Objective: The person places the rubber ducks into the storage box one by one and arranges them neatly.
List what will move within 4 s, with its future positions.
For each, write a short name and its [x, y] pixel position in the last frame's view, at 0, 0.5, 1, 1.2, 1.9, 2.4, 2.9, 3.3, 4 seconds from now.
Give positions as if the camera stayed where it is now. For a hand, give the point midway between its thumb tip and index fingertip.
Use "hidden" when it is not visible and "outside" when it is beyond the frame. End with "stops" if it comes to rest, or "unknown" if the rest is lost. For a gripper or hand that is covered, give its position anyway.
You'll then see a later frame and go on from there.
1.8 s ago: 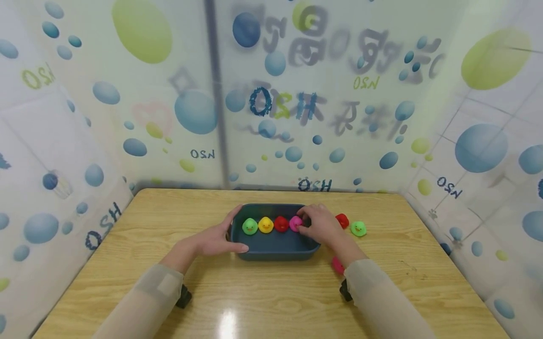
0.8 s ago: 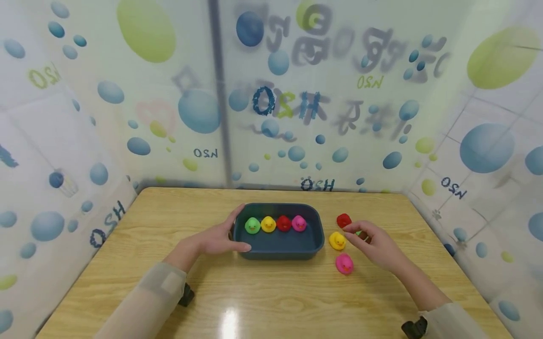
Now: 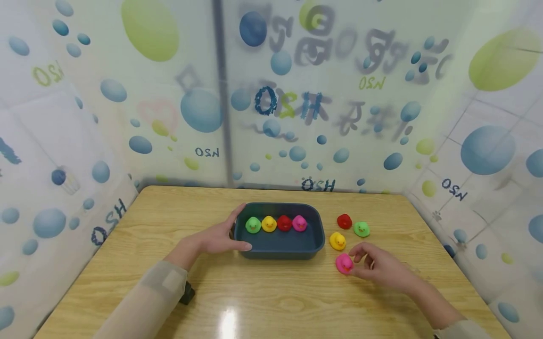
pink rubber duck: [344, 264] [344, 263] [344, 261] [344, 252] [312, 236] [279, 234] [260, 232] [257, 236] [255, 240]
right hand: [345, 266] [342, 267] [341, 264] [341, 255] [311, 241] [276, 236] [256, 233] [251, 237] [253, 241]

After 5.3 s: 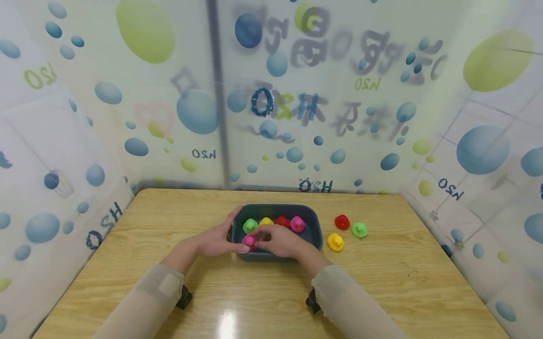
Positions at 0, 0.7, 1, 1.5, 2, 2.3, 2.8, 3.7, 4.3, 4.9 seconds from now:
green rubber duck: [359, 230] [359, 230] [359, 230] [359, 230] [359, 230] [359, 229] [358, 229] [362, 227] [336, 229] [303, 234]
right hand: [248, 242] [280, 237] [305, 239] [340, 247] [359, 239] [359, 231] [356, 229] [360, 229] [336, 232] [303, 239]

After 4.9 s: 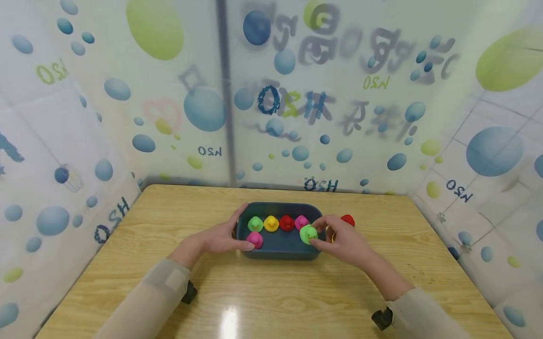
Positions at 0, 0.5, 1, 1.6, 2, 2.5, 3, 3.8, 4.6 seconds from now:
green rubber duck: [309, 234] [285, 239] [272, 234] [272, 237] stops
right hand: [308, 238] [283, 241] [270, 236] [268, 237] [269, 239] [268, 240] [268, 240] [288, 231] [338, 240]

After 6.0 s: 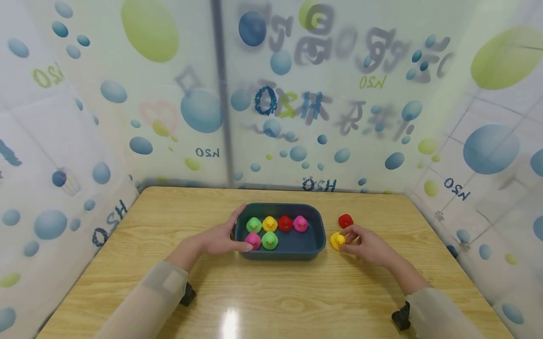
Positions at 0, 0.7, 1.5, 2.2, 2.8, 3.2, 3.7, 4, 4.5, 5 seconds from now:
yellow rubber duck: [338, 241] [339, 230] [304, 224] [289, 233] [288, 239] stops
right hand: [336, 244] [338, 234] [302, 226] [287, 234] [286, 241] [287, 240] [286, 240] [286, 240] [285, 240] [287, 235]

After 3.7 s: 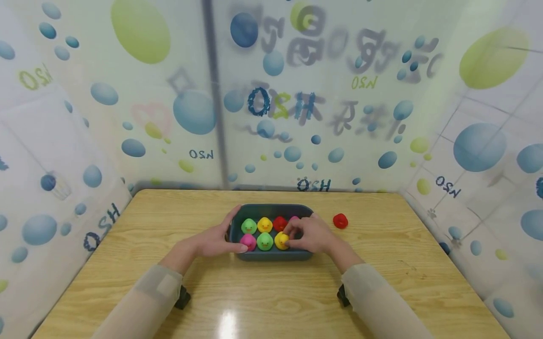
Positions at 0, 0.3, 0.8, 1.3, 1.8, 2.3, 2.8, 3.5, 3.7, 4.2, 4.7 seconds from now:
right hand: [281, 240] [281, 241] [280, 241] [282, 235] [305, 232] [328, 239] [345, 241] [339, 220] stops

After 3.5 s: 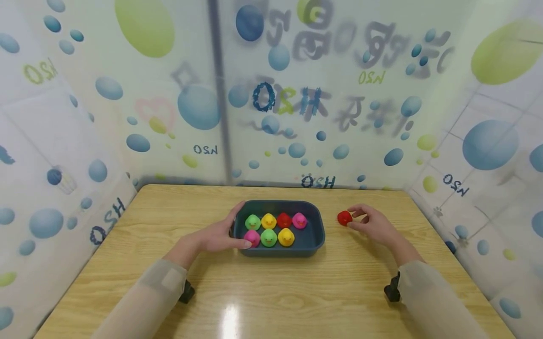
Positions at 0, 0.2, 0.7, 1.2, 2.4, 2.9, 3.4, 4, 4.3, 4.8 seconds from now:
red rubber duck: [344, 218] [345, 218] [344, 219] [345, 218] [327, 218] [310, 228] [304, 233] stops
right hand: [343, 217] [342, 217] [341, 218] [342, 220] [325, 221] [308, 230] [302, 235] stops

